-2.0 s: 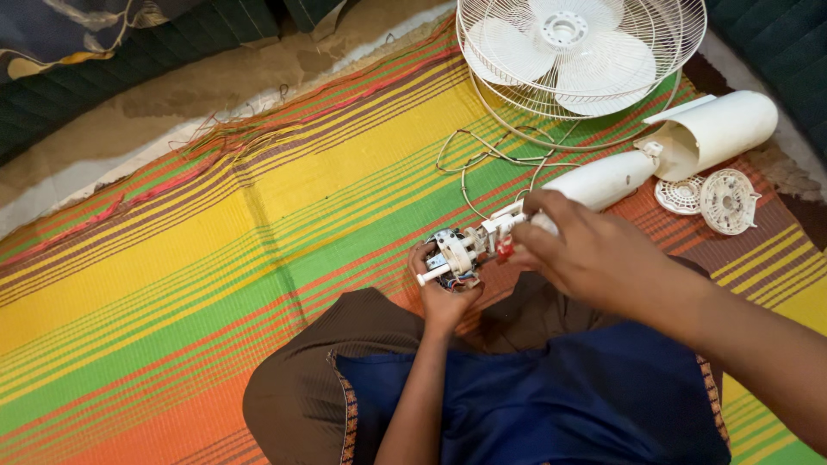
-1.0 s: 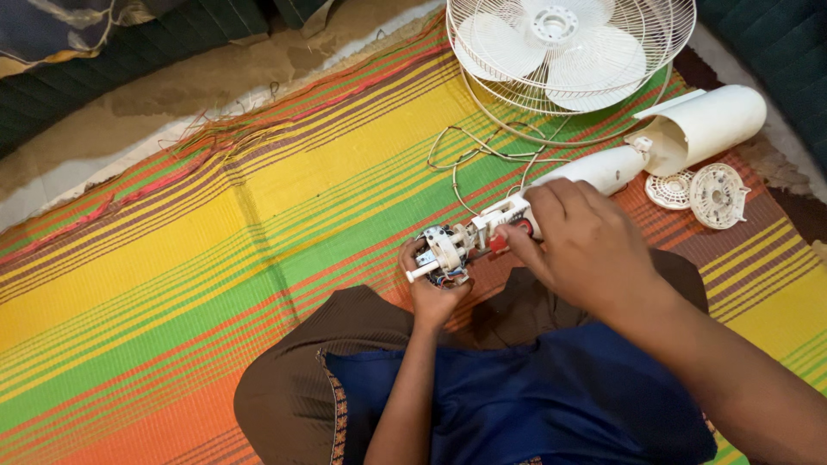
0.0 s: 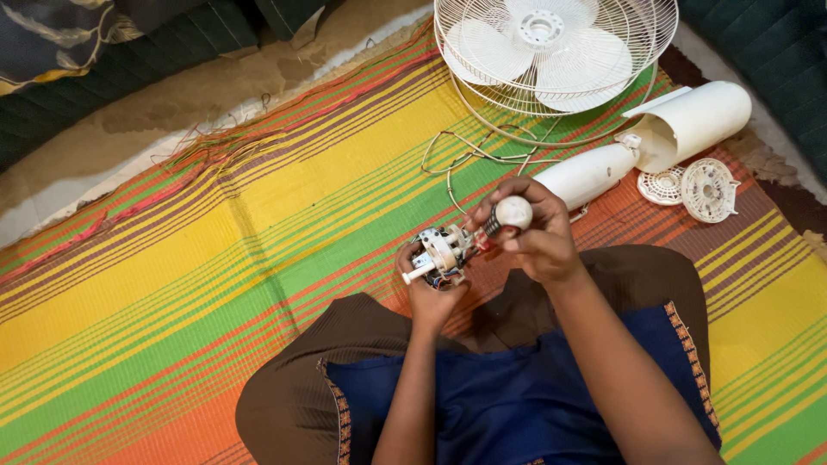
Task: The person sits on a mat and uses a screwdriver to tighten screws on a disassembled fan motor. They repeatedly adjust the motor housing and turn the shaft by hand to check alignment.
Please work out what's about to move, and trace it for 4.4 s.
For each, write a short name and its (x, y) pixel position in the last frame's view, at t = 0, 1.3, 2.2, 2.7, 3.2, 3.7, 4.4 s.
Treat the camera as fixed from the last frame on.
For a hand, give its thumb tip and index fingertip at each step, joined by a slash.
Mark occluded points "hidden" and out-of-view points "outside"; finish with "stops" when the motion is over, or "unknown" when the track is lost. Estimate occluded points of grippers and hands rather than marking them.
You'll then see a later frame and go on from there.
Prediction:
flag-pattern screwdriver: (491, 231) (508, 229) (504, 227) (506, 229) (541, 263) (548, 265) (548, 265)
right hand: (505, 239)/(496, 195) (521, 245)/(538, 179) (520, 223)/(555, 188) (521, 221)/(557, 182) (572, 232)/(580, 234) (497, 261)/(489, 254) (479, 264)/(479, 255)

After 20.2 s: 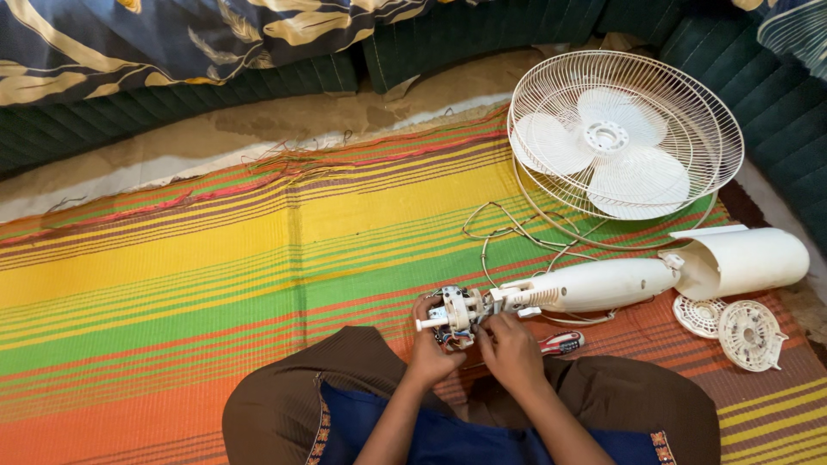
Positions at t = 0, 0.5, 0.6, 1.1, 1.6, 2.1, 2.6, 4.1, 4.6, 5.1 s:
right hand: (480, 330)/(488, 329) (481, 332)/(487, 328) (480, 332)/(488, 330) (480, 331)/(487, 329) (481, 333)/(486, 329) (484, 334)/(484, 326) (481, 333)/(489, 329) (478, 332)/(486, 328) (478, 330)/(485, 328) (483, 348)/(487, 323)

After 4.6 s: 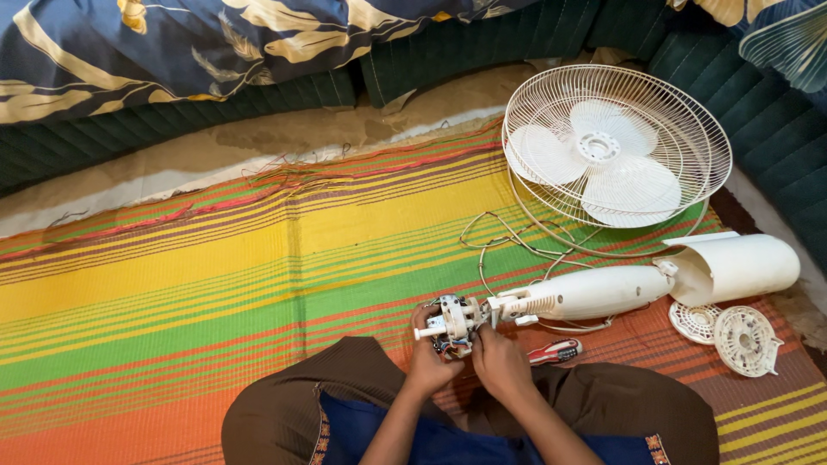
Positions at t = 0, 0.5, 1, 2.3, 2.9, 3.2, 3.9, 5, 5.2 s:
flag-pattern screwdriver: (534, 357) (534, 357) (534, 357) (532, 366) (530, 350) (521, 333) (489, 329) (469, 318) (461, 317)
right hand: (475, 338)/(482, 337) (480, 357)/(484, 331) (488, 347)/(488, 327) (548, 343)/(582, 335) (548, 345)/(570, 320) (546, 342)/(582, 304) (511, 337)/(536, 302) (487, 320)/(517, 293) (474, 307)/(507, 285)

